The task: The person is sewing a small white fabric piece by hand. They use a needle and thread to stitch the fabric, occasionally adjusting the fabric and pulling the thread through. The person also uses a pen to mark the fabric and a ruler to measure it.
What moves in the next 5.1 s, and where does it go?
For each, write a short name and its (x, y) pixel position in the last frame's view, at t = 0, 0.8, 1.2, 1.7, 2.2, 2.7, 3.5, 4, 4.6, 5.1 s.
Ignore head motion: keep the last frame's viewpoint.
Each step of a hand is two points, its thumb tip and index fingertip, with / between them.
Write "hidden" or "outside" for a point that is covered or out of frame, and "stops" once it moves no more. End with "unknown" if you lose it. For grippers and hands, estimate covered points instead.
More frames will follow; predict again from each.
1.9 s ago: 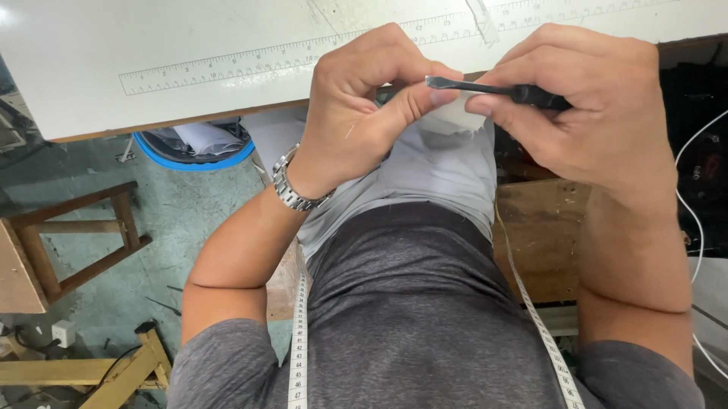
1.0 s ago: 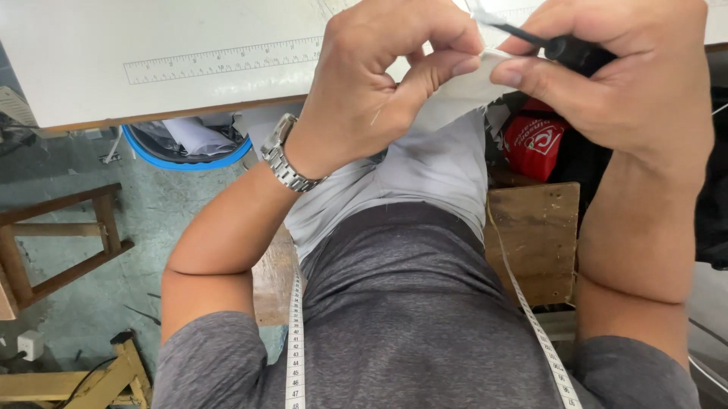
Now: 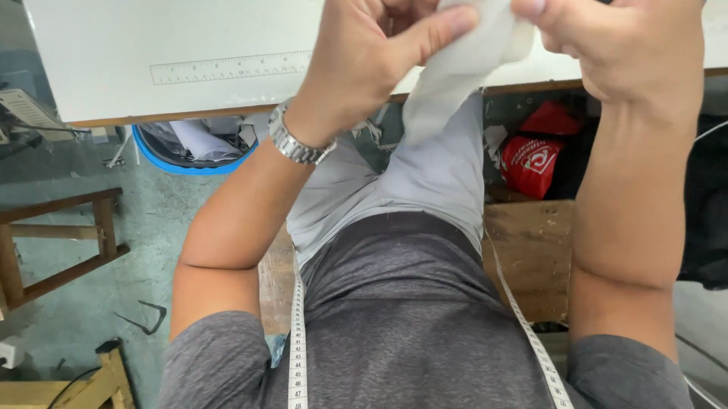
white fabric piece: (461, 62) (391, 53) (408, 66) (441, 104) (398, 68) (410, 74) (431, 92) (436, 101) (433, 118) (435, 116)
black flathead screwdriver: (520, 32) outside (533, 11) (552, 35) (541, 86) (528, 92) (508, 98) (492, 112) (493, 127) (489, 124)
left hand: (469, 19)/(425, 40) outside (409, 35)/(398, 27) (451, 68)/(446, 41) (388, 24)/(390, 9) (400, 38)/(399, 21) (430, 63)/(434, 55) (431, 65)/(431, 42) (429, 77)/(433, 72) (428, 80)/(431, 64)
right hand: outside/(565, 22) outside (504, 14)/outside (476, 47)/(488, 44) (519, 86)/(523, 73) (501, 84)/(500, 82) (474, 88)/(502, 78) (470, 94)/(474, 84) (466, 105)/(470, 99) (460, 113)/(467, 105)

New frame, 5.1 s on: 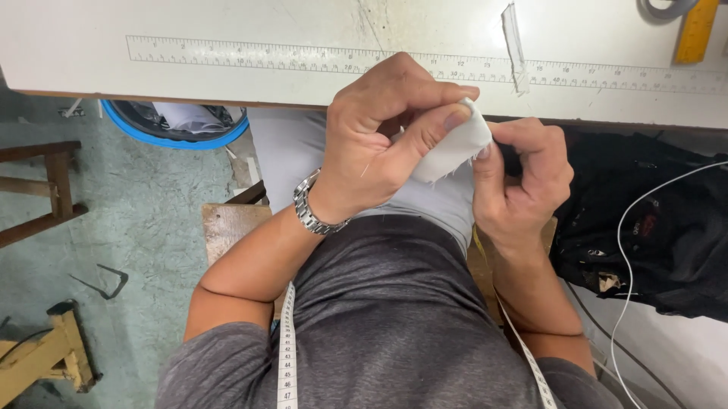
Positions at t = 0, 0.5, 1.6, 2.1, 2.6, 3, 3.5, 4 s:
white fabric piece: (457, 145) (447, 155) (475, 124) (488, 145) (488, 143) (484, 145) (479, 143) (481, 150)
black flathead screwdriver: (511, 159) (493, 166) (582, 140) (542, 124) (537, 125) (535, 128) (531, 125) (568, 130)
left hand: (461, 112)/(468, 96) (442, 123)/(443, 115) (483, 148)/(485, 84) (480, 133)/(480, 107) (477, 133)/(479, 108) (475, 131)/(477, 109) (477, 126)/(479, 110) (483, 135)/(482, 116)
right hand: (482, 142)/(490, 133) (471, 144)/(474, 143) (485, 114)/(508, 117) (540, 107)/(536, 103) (546, 103)/(539, 106) (540, 110)/(538, 106) (539, 109)/(529, 110) (499, 143)/(519, 93)

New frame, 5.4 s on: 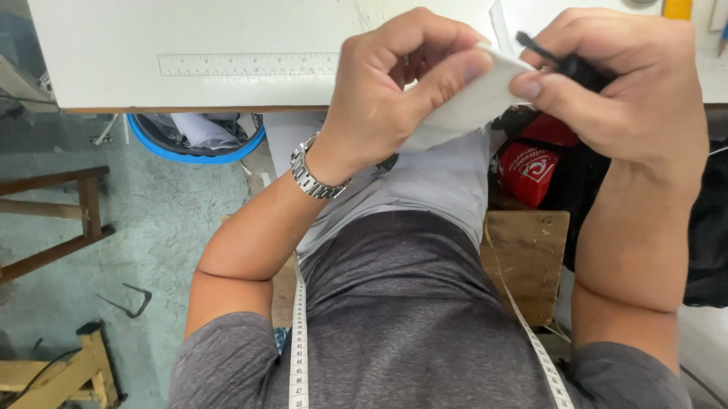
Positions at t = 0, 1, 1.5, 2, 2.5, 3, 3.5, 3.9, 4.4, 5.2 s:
white fabric piece: (472, 102) (467, 104) (442, 39) (600, 87) (341, 34) (290, 9) (287, 39) (279, 26) (270, 27) (270, 43)
black flathead screwdriver: (569, 66) (645, 89) (620, 20) outside (504, 22) hidden hidden hidden hidden hidden
left hand: (482, 62)/(479, 57) (485, 53)/(488, 57) outside/(470, 4) (505, 86)/(508, 88) outside (425, 92)/(429, 47) (426, 113)/(439, 55) (417, 47)/(407, 31) (433, 42)/(418, 44) (407, 29)/(404, 36)
right hand: (510, 73)/(531, 74) (586, 93)/(607, 92) (611, 27)/(566, 12) (715, 24)/(724, 21) (483, 33)/(493, 34) (576, 2)/outside (471, 84)/(464, 54) (479, 37)/(489, 6) (461, 57)/(476, 52) (455, 103)/(444, 69)

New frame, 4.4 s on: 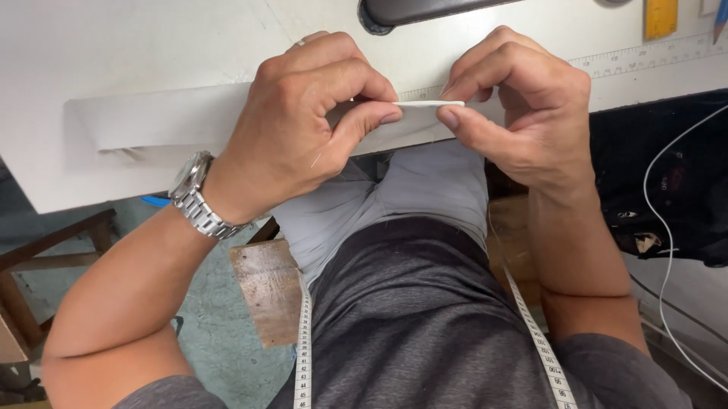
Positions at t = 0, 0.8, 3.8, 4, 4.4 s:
white fabric piece: (227, 123) (233, 125) (514, 212) (468, 179) (419, 206)
left hand: (402, 102)/(386, 107) (374, 78)/(372, 87) (380, 211)/(387, 194) (365, 194)/(357, 174) (448, 227)/(413, 131)
right hand: (436, 105)/(451, 98) (439, 143)/(421, 110) (704, 135)/(692, 116) (581, 163)/(586, 160) (444, 190)/(462, 169)

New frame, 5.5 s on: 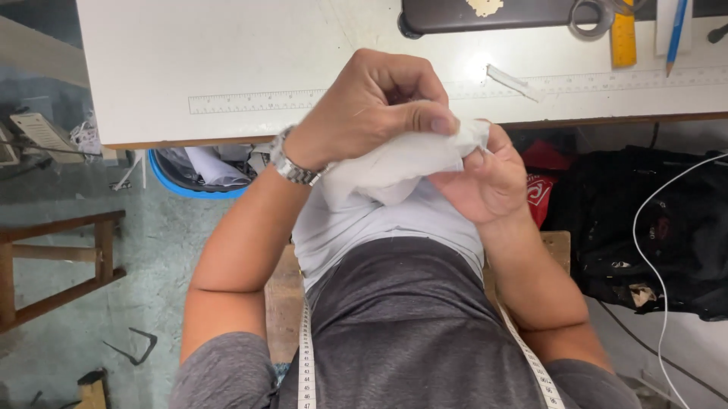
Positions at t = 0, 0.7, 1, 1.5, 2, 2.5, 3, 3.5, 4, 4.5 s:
white fabric piece: (404, 161) (419, 172) (416, 173) (406, 174) (424, 149) (428, 165) (440, 177) (431, 169) (433, 145) (435, 149)
left hand: (458, 121)/(439, 123) (444, 134)/(419, 127) (435, 139)/(402, 134) (419, 135)/(407, 124) (414, 152)/(410, 140) (422, 159)/(422, 140) (427, 166)/(430, 152) (425, 145)/(423, 147) (412, 122)/(404, 110) (436, 132)/(432, 94)
right hand: (469, 156)/(457, 133) (455, 167)/(421, 137) (457, 175)/(419, 155) (430, 192)/(408, 159) (471, 154)/(467, 132) (486, 134)/(489, 134) (459, 150)/(459, 150) (446, 156)/(453, 154) (442, 167)/(449, 139) (441, 182)/(442, 136)

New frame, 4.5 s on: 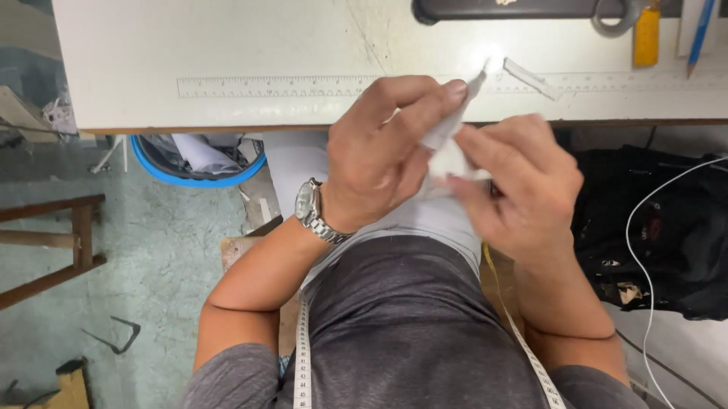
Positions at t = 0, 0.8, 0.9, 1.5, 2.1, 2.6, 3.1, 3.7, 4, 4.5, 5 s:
white fabric piece: (449, 148) (427, 145) (425, 142) (431, 155) (432, 156) (434, 148) (427, 148) (431, 127) (434, 142) (441, 183) (445, 168)
left hand: (451, 130)/(452, 88) (452, 129)/(454, 99) (450, 127)/(452, 94) (461, 149)/(463, 120) (465, 146)/(470, 111) (459, 151)/(465, 104) (453, 125)/(456, 97) (416, 162)/(428, 119) (450, 168)/(433, 169) (439, 205)/(432, 213) (463, 195)/(452, 192)
right hand: (451, 182)/(456, 134) (526, 105)/(517, 95) (505, 121)/(506, 109) (473, 128)/(481, 121) (483, 131)/(483, 122) (472, 117)/(493, 111) (471, 144)/(464, 115) (468, 114)/(479, 106) (511, 137)/(490, 93) (475, 178)/(471, 161) (474, 193)/(493, 180)

